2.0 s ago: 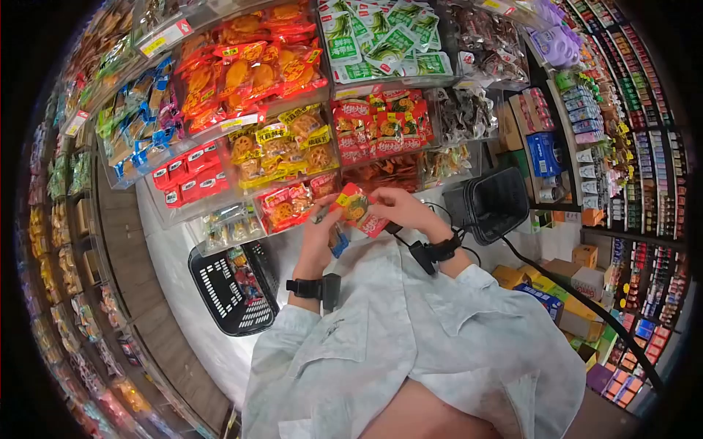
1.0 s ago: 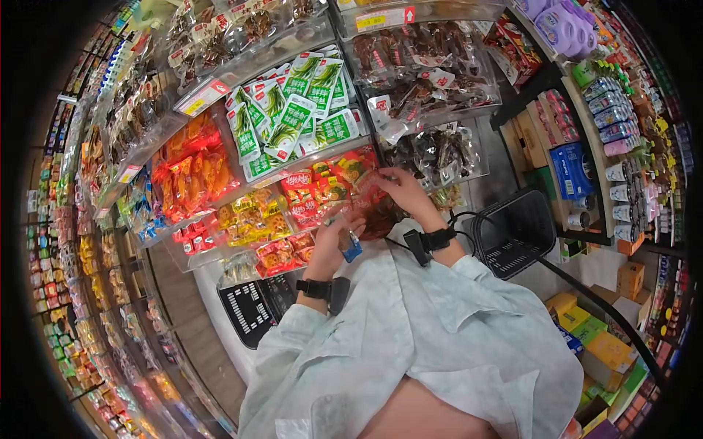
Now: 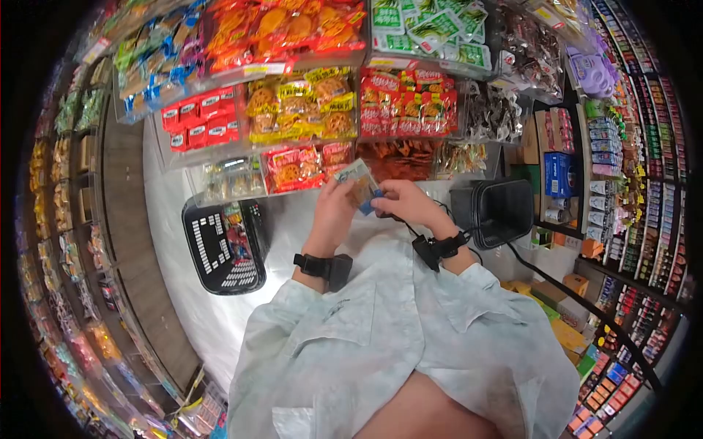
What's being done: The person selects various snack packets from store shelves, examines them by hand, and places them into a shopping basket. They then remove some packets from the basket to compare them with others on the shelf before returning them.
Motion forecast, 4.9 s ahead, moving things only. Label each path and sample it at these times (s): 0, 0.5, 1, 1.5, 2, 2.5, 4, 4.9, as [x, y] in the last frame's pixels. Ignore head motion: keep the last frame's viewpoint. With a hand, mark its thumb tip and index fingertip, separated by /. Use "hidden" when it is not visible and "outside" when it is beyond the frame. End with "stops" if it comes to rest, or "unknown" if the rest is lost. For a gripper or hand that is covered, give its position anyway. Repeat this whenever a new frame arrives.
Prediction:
blue and clear tofu packet: [360, 185] [364, 197] [383, 256] [387, 269] [347, 230] [296, 211] [173, 66] [173, 66]
left hand: [351, 179]/[356, 168] [357, 211]/[353, 193] [400, 278]/[390, 271] [418, 292]/[410, 281] [357, 255]/[353, 245] [285, 233]/[284, 222] [175, 143]/[189, 122] [194, 201]/[201, 194]
right hand: [374, 204]/[372, 200] [389, 204]/[386, 200] [410, 250]/[402, 244] [399, 262]/[397, 257] [363, 234]/[362, 219] [295, 214]/[295, 193] [200, 143]/[206, 133] [230, 180]/[229, 169]

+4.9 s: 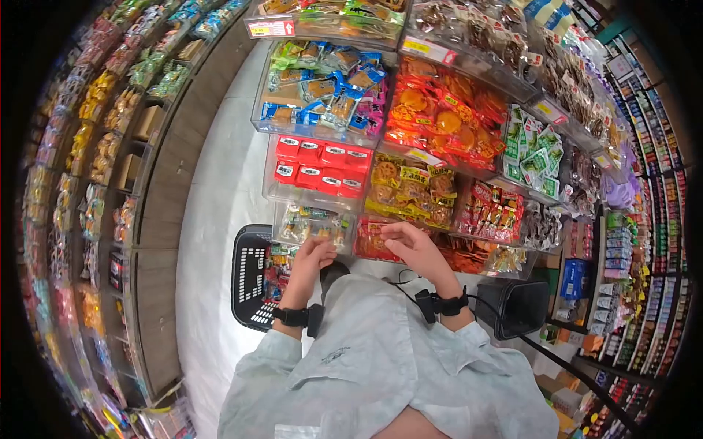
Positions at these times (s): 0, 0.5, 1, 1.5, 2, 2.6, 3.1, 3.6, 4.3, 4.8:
clear packet of dark snack: hidden hidden hidden hidden hidden hidden hidden [246, 281] [350, 346] [455, 367]
green and white seaweed packet: hidden hidden hidden hidden hidden hidden [273, 277] [282, 288] [323, 329] [428, 343]
red snack packet: hidden hidden hidden hidden hidden hidden [268, 286] [242, 300] [314, 338] [404, 362]
left hand: [324, 243]/[329, 239] [337, 343]/[339, 337] [295, 345]/[298, 340] [260, 306]/[261, 307] [276, 275]/[263, 279] [276, 269]/[270, 271] [270, 287]/[265, 285] [244, 296]/[240, 290] [327, 343]/[331, 329] [419, 358]/[420, 342]
right hand: [388, 242]/[384, 231] [390, 323]/[381, 314] [361, 324]/[355, 316] [309, 304]/[308, 299] [316, 294]/[316, 292] [320, 286]/[322, 285] [310, 292]/[311, 291] [279, 293]/[280, 287] [333, 355]/[334, 333] [440, 374]/[442, 360]

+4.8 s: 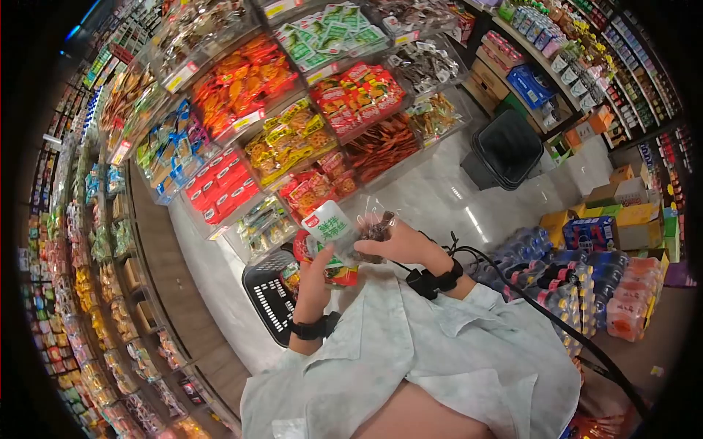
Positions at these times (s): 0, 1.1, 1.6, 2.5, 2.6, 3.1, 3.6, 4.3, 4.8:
clear packet of dark snack: [373, 229] [465, 103] [445, 69] hidden hidden hidden hidden hidden hidden
green and white seaweed packet: [332, 229] [422, 90] [419, 66] [422, 61] [423, 56] [425, 81] [467, 109] [489, 168] [420, 208]
green and white seaweed packet: hidden [438, 123] [428, 82] [429, 74] [425, 79] [408, 100] [442, 127] [469, 211] [426, 268]
blue and clear tofu packet: hidden hidden hidden hidden hidden hidden hidden [468, 197] [437, 194]
red snack packet: [326, 261] [406, 114] [401, 83] [398, 97] [398, 99] [396, 109] [422, 121] [445, 210] [401, 257]
left hand: [330, 246]/[330, 234] [420, 107]/[419, 105] [412, 79]/[405, 79] [417, 76]/[407, 75] [418, 80]/[408, 77] [412, 105]/[409, 101] [448, 124]/[435, 115] [464, 210]/[450, 201] [418, 270]/[404, 245]
right hand: [358, 246]/[355, 233] [463, 93]/[455, 97] [445, 64]/[440, 65] [428, 58]/[418, 57] [431, 68]/[417, 62] [432, 100]/[428, 92] [465, 127]/[457, 116] [481, 178]/[470, 173] [426, 209]/[409, 197]

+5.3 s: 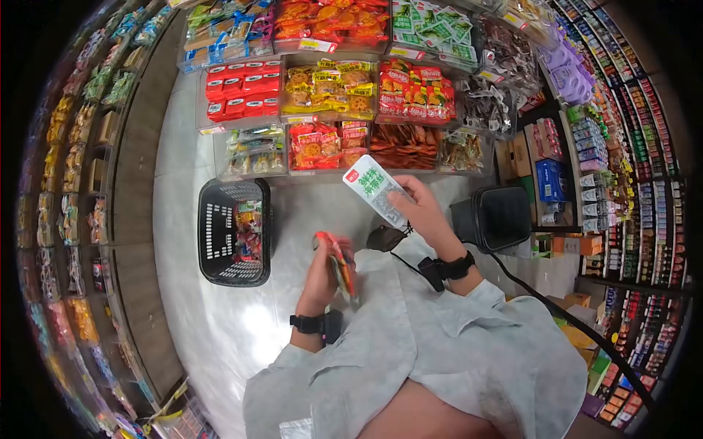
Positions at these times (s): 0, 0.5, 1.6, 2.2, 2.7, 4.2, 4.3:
green and white seaweed packet: [377, 191] [404, 120] [430, 27] [409, 15] stops
green and white seaweed packet: [339, 274] [383, 172] [411, 93] [383, 120] [350, 182] [447, 252] [455, 252]
blue and clear tofu packet: [398, 206] [373, 189] hidden hidden hidden [442, 219] [447, 220]
red snack packet: [336, 260] [380, 162] [413, 89] [379, 113] [356, 160] [446, 232] [453, 233]
left hand: [322, 237]/[349, 242] [374, 129]/[396, 136] [404, 63]/[415, 78] [368, 92]/[383, 100] [333, 148]/[353, 146] [451, 228]/[447, 225] [458, 228]/[454, 225]
right hand: [390, 197]/[387, 187] [419, 124]/[419, 126] [441, 52]/[443, 40] [409, 42]/[409, 29] [368, 148]/[357, 136] [462, 216]/[459, 207] [471, 218]/[470, 209]

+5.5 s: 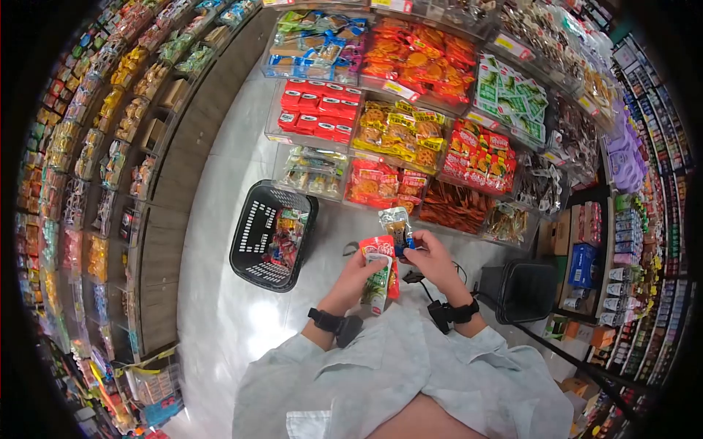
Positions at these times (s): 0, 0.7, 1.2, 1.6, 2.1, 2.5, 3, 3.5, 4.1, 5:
green and white seaweed packet: [377, 283] [369, 236] [335, 187] [272, 162] [265, 144] [300, 132] [393, 195] [461, 222] [475, 168] [510, 94]
blue and clear tofu packet: [398, 232] [369, 182] [345, 132] [304, 66] [285, 64] [285, 64] hidden hidden hidden hidden
red snack packet: [381, 261] [371, 215] [336, 163] [269, 139] [264, 126] [294, 106] [394, 162] [438, 234] [444, 180] [450, 158]
left hand: [385, 260]/[388, 249] [374, 211]/[375, 200] [335, 158]/[340, 152] [268, 136]/[274, 132] [262, 125]/[269, 121] [295, 116]/[301, 108] [389, 171]/[390, 160] [448, 222]/[446, 217] [450, 179]/[450, 176] [453, 151]/[449, 150]
right hand: [407, 249]/[409, 240] [384, 193]/[385, 183] [352, 131]/[354, 125] [298, 59]/[300, 54] [295, 68]/[296, 62] [303, 127]/[315, 110] [415, 197]/[419, 175] [484, 204]/[492, 198] [473, 175]/[474, 169] [519, 110]/[526, 104]

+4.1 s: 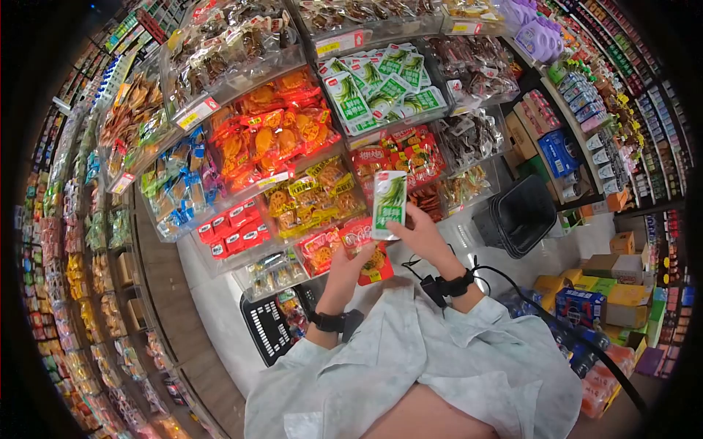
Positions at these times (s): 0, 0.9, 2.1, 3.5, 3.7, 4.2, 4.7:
green and white seaweed packet: [389, 205] [377, 86] stops
red snack packet: [366, 249] [358, 216] [375, 242] [491, 294] [478, 272] [436, 199] [390, 165]
left hand: [370, 246]/[369, 238] [357, 208]/[354, 205] [361, 242]/[367, 237] [483, 304]/[481, 295] [473, 283]/[470, 276] [430, 210]/[428, 206] [389, 177]/[366, 169]
right hand: [389, 223]/[387, 211] [395, 102]/[399, 85] [385, 253]/[388, 242] [504, 294]/[506, 275] [492, 286]/[487, 272] [457, 217]/[451, 206] [429, 180]/[419, 168]

